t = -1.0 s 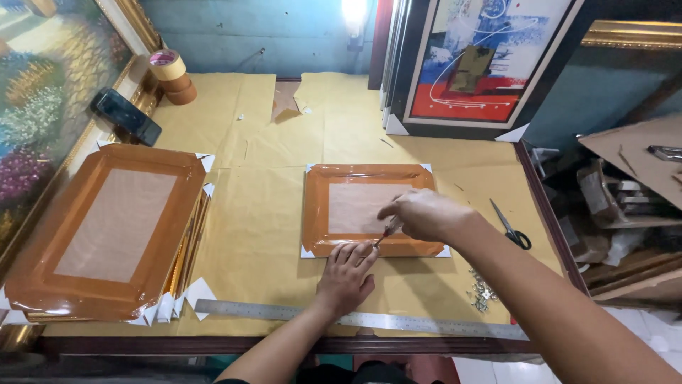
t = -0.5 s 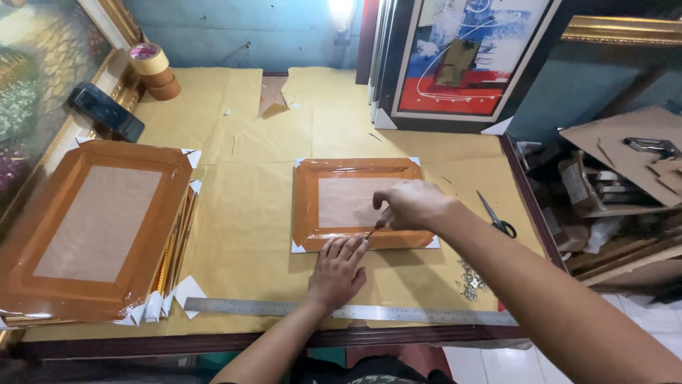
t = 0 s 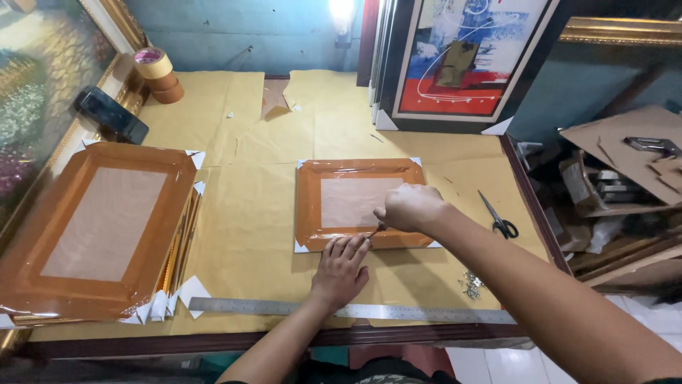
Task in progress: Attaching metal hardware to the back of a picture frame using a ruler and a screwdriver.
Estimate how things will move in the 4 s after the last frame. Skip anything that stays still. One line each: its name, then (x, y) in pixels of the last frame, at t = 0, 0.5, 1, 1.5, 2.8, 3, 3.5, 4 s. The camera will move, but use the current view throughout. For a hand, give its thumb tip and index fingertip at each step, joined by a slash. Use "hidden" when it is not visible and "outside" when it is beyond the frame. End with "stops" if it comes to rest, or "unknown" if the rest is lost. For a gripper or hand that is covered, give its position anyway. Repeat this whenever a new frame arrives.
screwdriver with red and dark handle: (383, 225) (379, 222) (380, 223) (376, 224) (382, 221) (379, 224) (380, 223) (421, 203)
right hand: (374, 214)/(393, 217) (378, 210)/(386, 210) (384, 217)/(387, 224) (384, 224)/(380, 222) (391, 208)/(396, 205) (385, 220)/(378, 229) (381, 215)/(376, 222) (446, 201)/(436, 214)

